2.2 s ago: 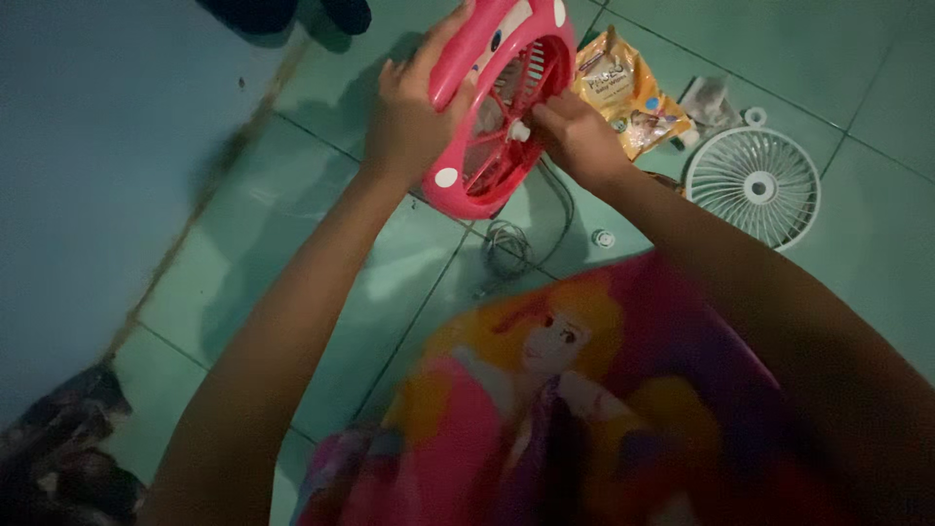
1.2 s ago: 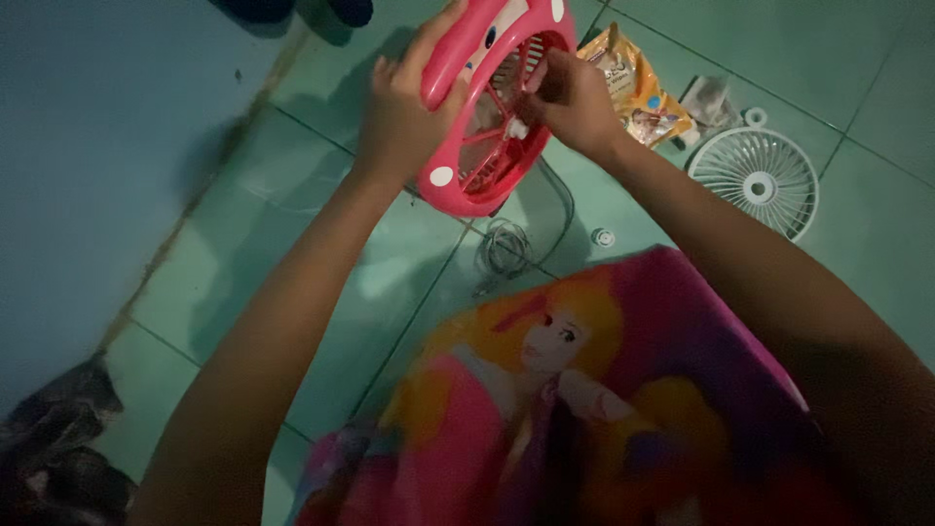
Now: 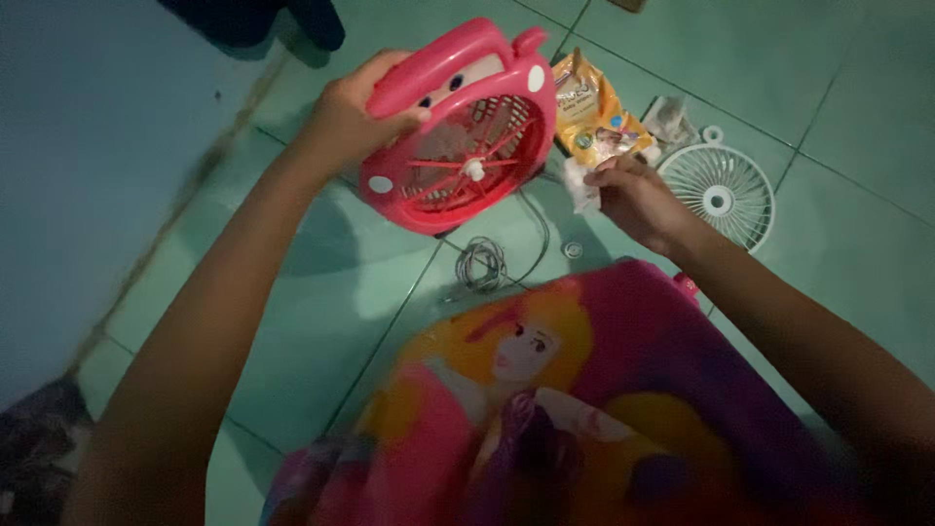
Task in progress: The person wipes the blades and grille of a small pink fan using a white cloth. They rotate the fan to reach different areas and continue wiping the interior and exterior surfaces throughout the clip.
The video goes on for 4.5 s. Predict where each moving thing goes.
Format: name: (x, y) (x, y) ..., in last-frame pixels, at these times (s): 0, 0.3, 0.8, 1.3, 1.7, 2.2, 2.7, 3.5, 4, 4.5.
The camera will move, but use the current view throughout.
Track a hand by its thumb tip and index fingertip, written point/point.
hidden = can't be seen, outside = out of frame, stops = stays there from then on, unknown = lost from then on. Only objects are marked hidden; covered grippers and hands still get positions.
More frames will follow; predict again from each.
small pink car-faced fan: (457, 131) (450, 130) (466, 133) (464, 134) (459, 140) (455, 141) (461, 142) (441, 131) (313, 68) (206, 180)
small crumpled dirty wipe: (581, 184) (567, 203) (560, 218) (550, 224) (540, 206) (558, 197) (574, 209) (603, 222) (552, 108) (500, 115)
left hand: (425, 120)/(416, 58) (410, 116)/(396, 57) (442, 119)/(432, 62) (436, 120)/(428, 66) (438, 124)/(429, 69) (439, 124)/(428, 68) (436, 122)/(422, 66) (407, 95)/(385, 55) (208, 29)/outside (121, 149)/(86, 131)
right hand: (595, 175)/(594, 173) (581, 197)/(588, 193) (564, 231)/(577, 221) (560, 221)/(559, 212) (543, 218)/(555, 210) (555, 194)/(562, 189) (578, 209)/(581, 204) (607, 234)/(615, 211) (552, 115)/(554, 114) (509, 118)/(511, 113)

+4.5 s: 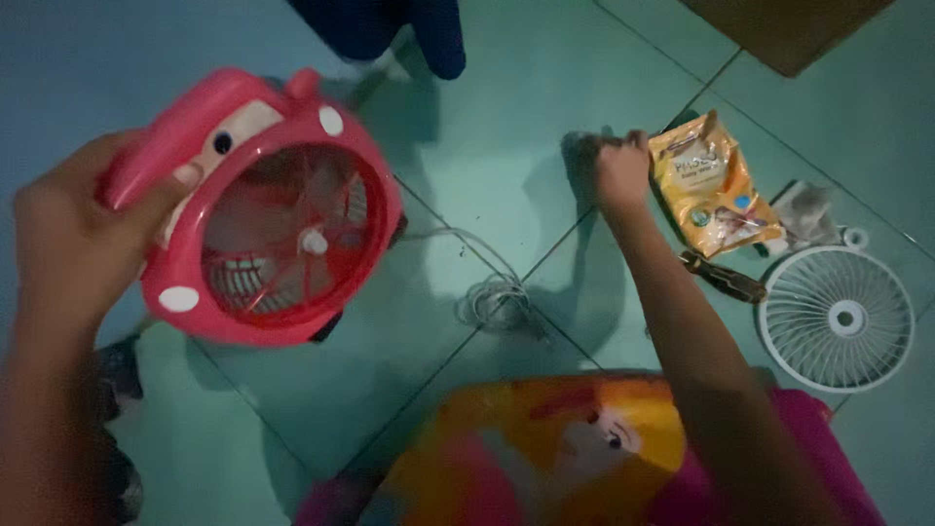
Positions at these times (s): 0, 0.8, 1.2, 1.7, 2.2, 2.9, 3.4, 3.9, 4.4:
small pink car-faced fan: (270, 209) (251, 210) (243, 208) (203, 223) (87, 230) (201, 223) (225, 213) (288, 224) (334, 225)
small crumpled dirty wipe: (584, 152) (547, 159) (550, 143) (481, 197) (498, 276) (512, 294) (443, 252) (518, 322) (535, 337)
left hand: (191, 174)/(162, 148) (162, 200)/(131, 170) (162, 194)/(124, 166) (94, 218)/(65, 194) (26, 227)/(19, 227) (110, 207)/(77, 189) (159, 183)/(114, 163) (240, 195)/(202, 168) (296, 197)/(260, 164)
right hand: (594, 157)/(597, 152) (568, 173)/(565, 161) (564, 148)/(553, 136) (496, 199)/(493, 191) (506, 276)/(496, 273) (517, 299)/(500, 290) (452, 256)/(440, 245) (535, 353)/(515, 324) (551, 359)/(536, 341)

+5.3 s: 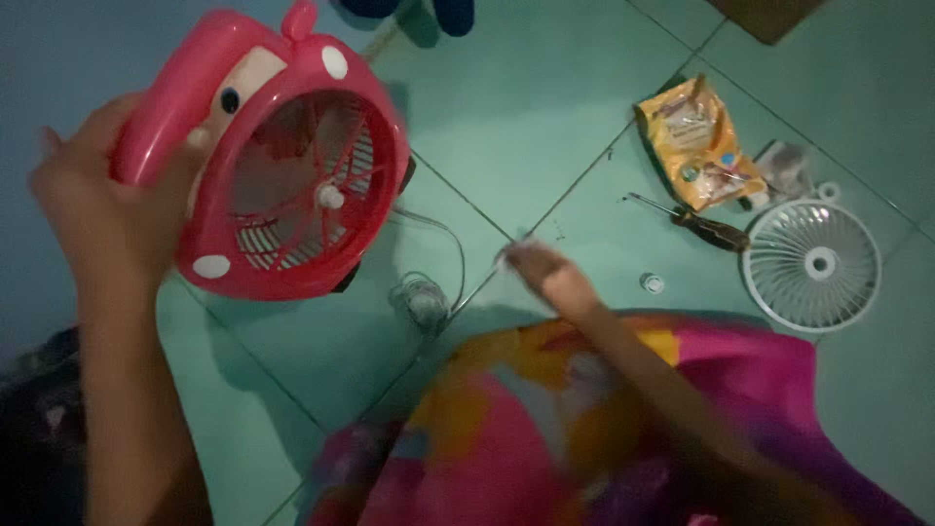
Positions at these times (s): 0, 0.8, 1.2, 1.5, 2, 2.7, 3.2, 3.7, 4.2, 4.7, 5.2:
small pink car-faced fan: (278, 158) (474, 134) (482, 135) (497, 125) (520, 124) (513, 125) (513, 130) (510, 113) stops
small crumpled dirty wipe: (516, 254) (623, 299) (648, 318) (629, 250) (778, 245) (662, 258) (705, 232) (781, 137) (766, 150) (787, 148) (787, 148)
yellow wet wipes packet: (698, 145) (698, 145) (698, 145) (698, 145) (698, 145) (698, 145) (698, 145) (698, 145) (698, 145) (698, 145) (685, 112)
left hand: (205, 140)/(166, 123) (457, 86)/(434, 34) (482, 93)/(460, 47) (507, 75)/(499, 13) (516, 82)/(500, 30) (512, 90)/(488, 44) (497, 103)/(487, 13) (524, 84)/outside (545, 227)/(576, 184) (531, 239)/(550, 218) (524, 243)/(543, 225)
right hand: (524, 269)/(509, 253) (630, 324)/(608, 309) (659, 333)/(638, 316) (654, 267)/(626, 252) (820, 254)/(794, 237) (682, 254)/(677, 252) (723, 235)/(726, 233) (821, 120)/(830, 120) (779, 156)/(782, 140) (679, 149)/(690, 118) (695, 133)/(701, 123)

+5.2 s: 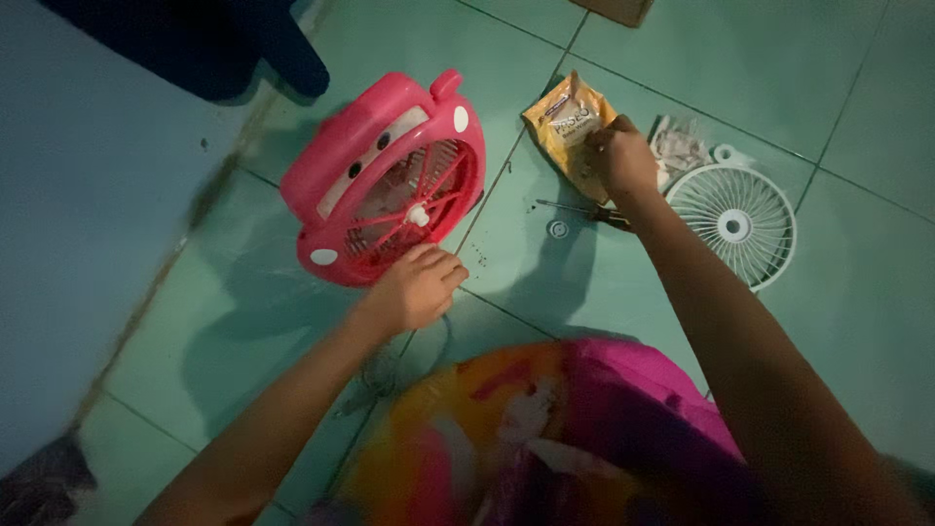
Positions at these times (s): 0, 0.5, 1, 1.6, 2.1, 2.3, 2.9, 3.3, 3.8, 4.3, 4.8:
clean white wet wipe: hidden hidden hidden hidden (647, 119) (708, 151) (669, 237) (630, 281) (524, 301) (500, 336) (513, 326)
yellow wet wipes packet: (577, 134) (580, 134) (594, 126) (583, 121) (579, 152) (572, 149) (567, 143) (577, 155) stops
left hand: (450, 295)/(464, 274) (449, 291)/(461, 270) (477, 276)/(489, 257) (637, 180)/(593, 94) (590, 184)/(582, 144) (599, 187)/(575, 124) (581, 209)/(593, 166) (611, 262)/(606, 249) (450, 281)/(465, 277) (476, 293)/(472, 288) (470, 293)/(469, 280)
right hand: (590, 153)/(593, 142) (589, 149)/(594, 138) (614, 149)/(620, 117) (616, 149)/(623, 112) (728, 79)/(699, 93) (771, 136)/(712, 144) (746, 212)/(682, 211) (658, 259)/(634, 253) (568, 298)/(582, 282) (518, 334)/(504, 332) (551, 305)/(541, 298)

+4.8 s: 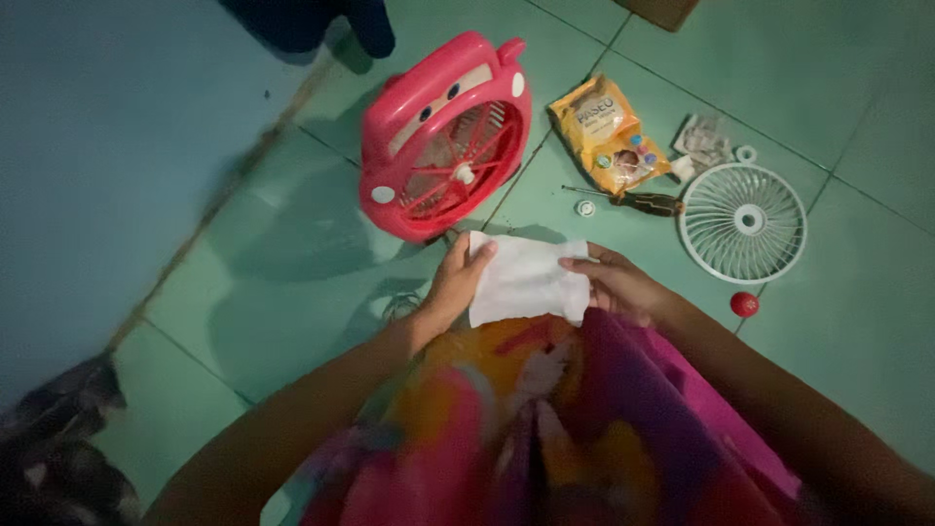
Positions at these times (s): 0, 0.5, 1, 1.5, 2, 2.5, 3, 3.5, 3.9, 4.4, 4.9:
small pink car-faced fan: (444, 139) (444, 139) (444, 139) (444, 139) (444, 139) (444, 139) (444, 139) (444, 139) (431, 124) stops
clean white wet wipe: (527, 279) (564, 269) (567, 226) (565, 228) (513, 233) (555, 305) (581, 270) (606, 69) (490, 162) (451, 202) (463, 183)
left hand: (490, 245)/(489, 236) (537, 232)/(525, 218) (513, 192)/(505, 182) (534, 195)/(518, 185) (518, 217)/(508, 209) (541, 291)/(547, 291) (488, 231)/(492, 229) (416, 85)/outside (414, 106)/(391, 45) (412, 98)/(396, 45) (408, 99)/(398, 47)
right hand: (566, 259)/(557, 255) (595, 236)/(595, 240) (627, 203)/(626, 202) (599, 193)/(609, 194) (544, 275)/(526, 239) (564, 288)/(541, 280) (581, 259)/(572, 248) (581, 105)/(595, 87) (492, 180)/(498, 138) (440, 215)/(450, 184) (467, 194)/(453, 186)

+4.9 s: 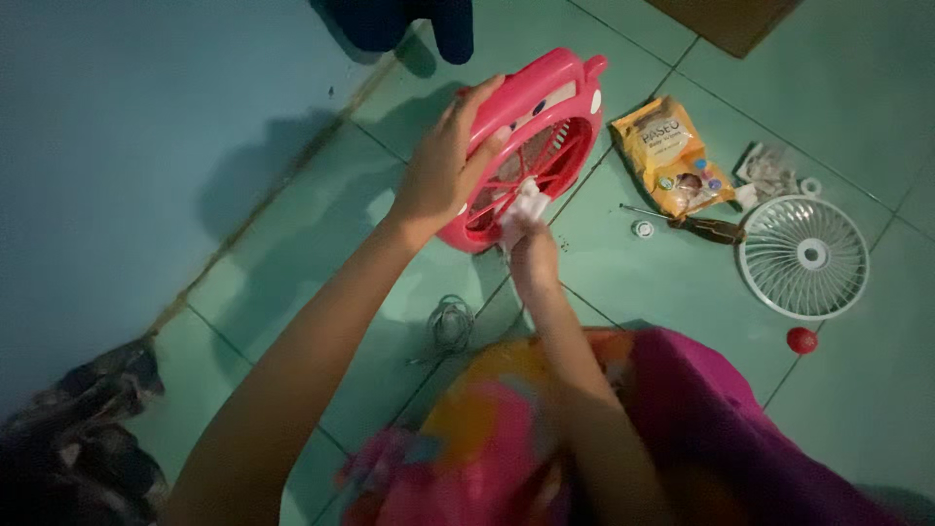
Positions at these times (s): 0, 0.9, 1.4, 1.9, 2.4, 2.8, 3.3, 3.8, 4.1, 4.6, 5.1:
clean white wet wipe: (523, 209) (581, 246) (497, 237) (501, 236) (534, 249) (566, 243) (575, 210) (542, 201) (546, 229) (522, 232) (618, 239)
right hand: (527, 220)/(512, 211) (554, 272)/(563, 247) (498, 283)/(495, 240) (503, 276)/(493, 241) (545, 267)/(543, 259) (573, 255)/(564, 249) (575, 229)/(568, 216) (536, 234)/(540, 208) (540, 256)/(545, 231) (521, 265)/(511, 223) (627, 244)/(623, 230)

